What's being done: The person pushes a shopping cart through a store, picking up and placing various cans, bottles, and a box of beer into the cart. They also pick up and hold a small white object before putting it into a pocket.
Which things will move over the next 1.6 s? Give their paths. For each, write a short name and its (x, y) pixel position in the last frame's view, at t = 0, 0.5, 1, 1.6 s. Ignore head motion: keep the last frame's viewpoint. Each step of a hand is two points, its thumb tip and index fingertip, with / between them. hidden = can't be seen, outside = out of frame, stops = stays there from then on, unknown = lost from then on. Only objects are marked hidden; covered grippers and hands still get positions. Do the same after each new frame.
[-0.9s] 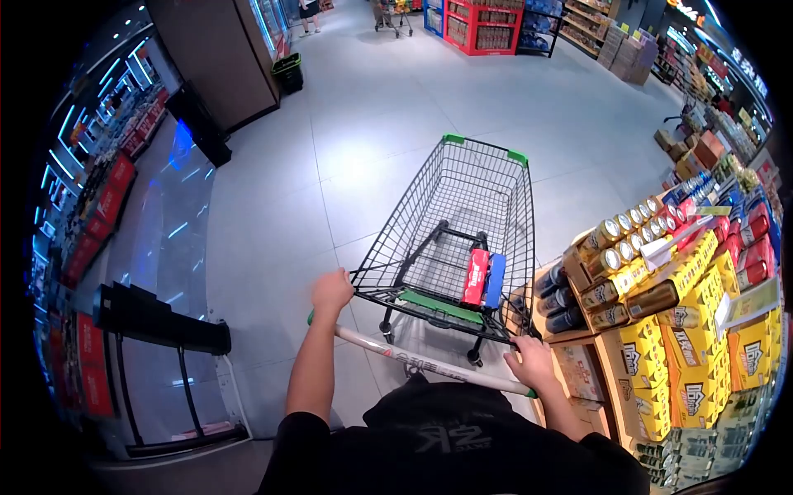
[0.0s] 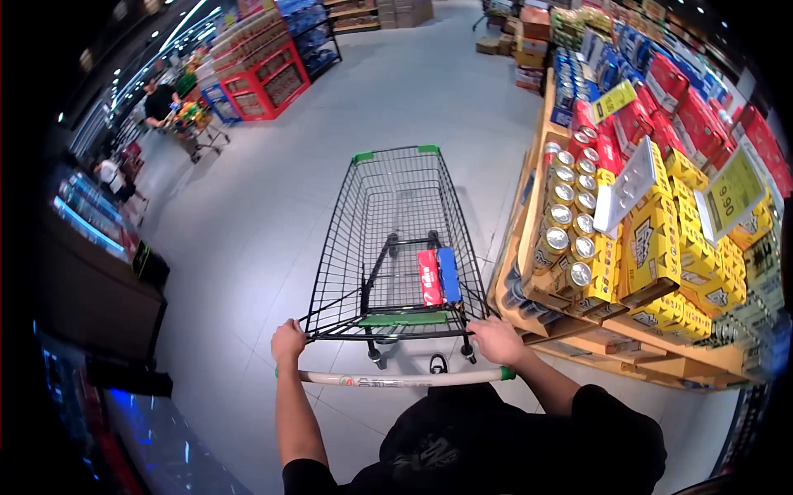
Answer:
black wire shopping cart with green trim: (394, 254) (395, 206) (377, 164) (404, 146)
left hand: (297, 324)/(296, 331) (292, 235)/(290, 245) (305, 183)/(301, 190) (333, 147)/(328, 155)
right hand: (479, 341)/(474, 337) (445, 277)/(441, 274) (429, 224)/(425, 218) (446, 172)/(460, 171)

